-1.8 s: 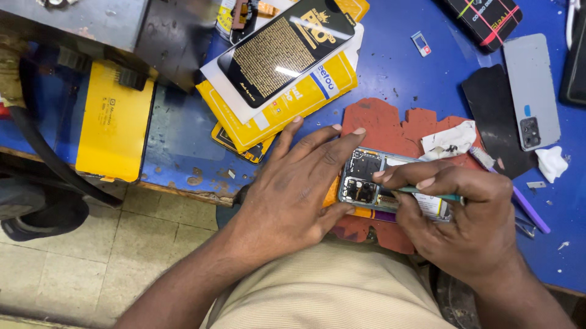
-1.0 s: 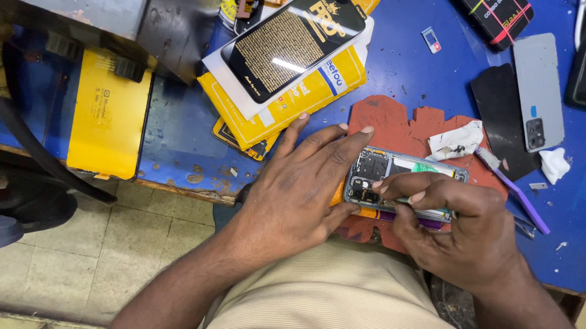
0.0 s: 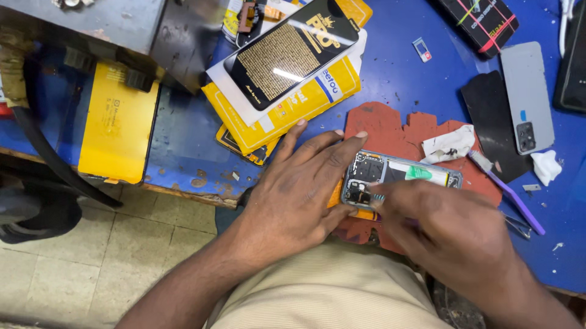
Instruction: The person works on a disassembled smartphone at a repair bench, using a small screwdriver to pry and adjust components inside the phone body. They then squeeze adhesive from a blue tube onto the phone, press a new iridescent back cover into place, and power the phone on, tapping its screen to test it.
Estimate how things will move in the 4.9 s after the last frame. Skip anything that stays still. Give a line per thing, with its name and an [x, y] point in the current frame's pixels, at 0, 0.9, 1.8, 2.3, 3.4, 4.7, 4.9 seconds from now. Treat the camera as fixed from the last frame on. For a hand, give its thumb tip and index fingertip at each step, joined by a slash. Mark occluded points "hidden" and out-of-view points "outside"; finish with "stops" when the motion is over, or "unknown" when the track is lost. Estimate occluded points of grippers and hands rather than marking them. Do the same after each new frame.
teal precision screwdriver: [377, 197] [441, 150] [455, 151] stops
grey phone back cover: [527, 97] [527, 97] outside [436, 245] [350, 208] [407, 59] [441, 60]
opened smartphone body: [401, 184] [413, 190] [410, 194] stops
small blue sticker: [523, 115] [523, 115] [457, 176] [421, 210] hidden hidden hidden
left hand: [348, 211]/[358, 136] [339, 211]/[341, 142] [231, 209]/[226, 183] [430, 244]/[456, 174] [254, 134]/[254, 139] [402, 188]/[446, 163] [263, 227]/[255, 196]
right hand: [379, 212]/[393, 205] [441, 160]/[450, 148] outside [494, 241]/[489, 245] [368, 237]/[352, 177] [448, 20]/[398, 2] [457, 54]/[435, 23]

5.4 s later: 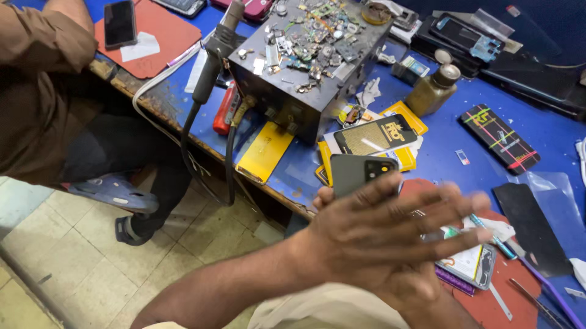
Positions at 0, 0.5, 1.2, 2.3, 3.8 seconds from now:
grey phone back cover: [359, 175] [343, 238] [335, 248] [456, 233] [558, 233]
left hand: [430, 266]/[475, 221] [366, 148]/[344, 75] [327, 197]/[332, 189] [365, 247]/[362, 250] [315, 252]/[343, 246]
right hand: [389, 212]/[365, 182] [390, 268]/[335, 255] [356, 285]/[349, 257] [468, 236]/[465, 219] [567, 241]/[565, 227]

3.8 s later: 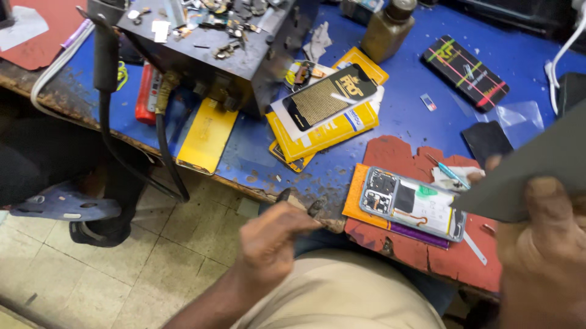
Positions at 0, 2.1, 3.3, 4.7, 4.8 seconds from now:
grey phone back cover: [531, 169] [488, 183] [507, 192] stops
blue and white adhesive tube: hidden hidden [454, 254] [467, 242] [472, 242]
opened smartphone body: [412, 205] [412, 205] [412, 205] [432, 210] [432, 210]
left hand: [284, 233]/[310, 223] [177, 95]/[146, 76] [401, 234]/[395, 217] [393, 213]/[426, 190] [393, 214]/[426, 190]
right hand: [541, 177]/[538, 162] [511, 159]/[504, 153] [455, 274]/[466, 256] [478, 252]/[483, 233] [479, 252]/[485, 234]

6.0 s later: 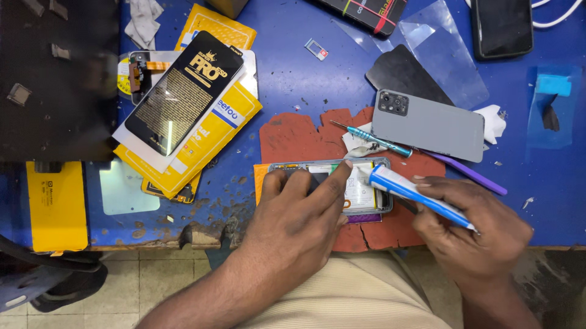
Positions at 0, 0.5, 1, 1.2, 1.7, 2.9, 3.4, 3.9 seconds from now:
blue and white adhesive tube: [418, 196] [432, 198] [391, 191] [384, 189] [389, 187] [472, 189] stops
opened smartphone body: [337, 186] [340, 186] [331, 188] [331, 187] [331, 187] [339, 186] [349, 190] [337, 187]
left hand: [338, 224]/[338, 192] [337, 217]/[339, 179] [333, 227]/[337, 181] [325, 234]/[333, 185] [328, 231]/[336, 185] [330, 226]/[326, 174] [328, 217]/[350, 167] [332, 221]/[374, 172]
right hand: [425, 197]/[430, 182] [440, 200]/[445, 183] [399, 194]/[403, 178] [387, 190]/[389, 173] [391, 188]/[394, 171] [468, 191]/[488, 183] stops

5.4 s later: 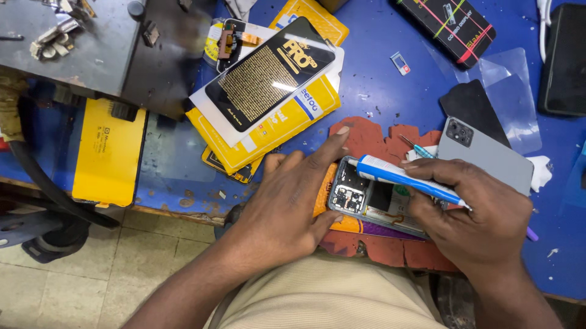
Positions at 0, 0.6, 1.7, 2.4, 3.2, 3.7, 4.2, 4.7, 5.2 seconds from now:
blue and white adhesive tube: [409, 182] [410, 186] [453, 202] [476, 210] [505, 227] [500, 247] [499, 267] [496, 274] [478, 264]
opened smartphone body: [389, 197] [385, 197] [384, 201] [379, 203] stops
left hand: [337, 220]/[339, 127] [336, 221]/[338, 127] [330, 229]/[332, 138] [322, 232]/[322, 139] [317, 230]/[315, 139] [317, 230]/[314, 139] [318, 229]/[316, 139] stops
right hand: [415, 185]/[418, 167] [413, 184]/[419, 171] [454, 203]/[467, 193] [484, 210]/[493, 200] [515, 226]/[523, 218] [505, 249]/[521, 242] [502, 271]/[518, 261] [498, 273]/[513, 266] [482, 266]/[493, 255]

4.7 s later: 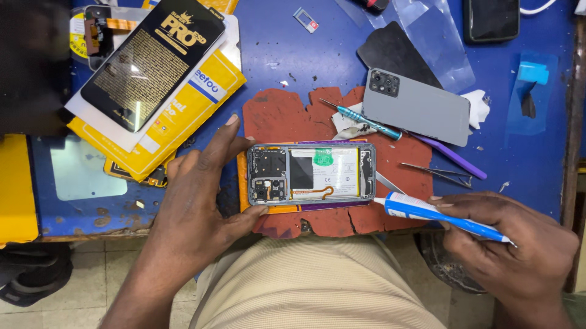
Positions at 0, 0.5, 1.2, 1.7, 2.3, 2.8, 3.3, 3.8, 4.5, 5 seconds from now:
blue and white adhesive tube: [444, 219] [424, 214] [392, 211] [369, 206] [355, 203] [336, 200] [333, 192] [334, 184] [333, 159] [333, 149]
opened smartphone body: [311, 174] [312, 173] [311, 172] [309, 172] [303, 171] [300, 167] [298, 167] [295, 167] [294, 174] [292, 174]
left hand: [262, 214]/[227, 119] [263, 215]/[228, 119] [267, 214]/[233, 118] [270, 213]/[236, 119] [268, 213]/[240, 122] [266, 214]/[239, 123] [272, 219]/[239, 122] [270, 214]/[236, 121] stops
right hand: [446, 218]/[458, 208] [429, 215]/[437, 202] [393, 209]/[403, 198] [370, 203]/[381, 193] [353, 202]/[362, 187] [336, 199]/[343, 183] [338, 190]/[340, 174] [337, 180]/[338, 166] [331, 157]/[338, 145] [332, 142]/[341, 133]

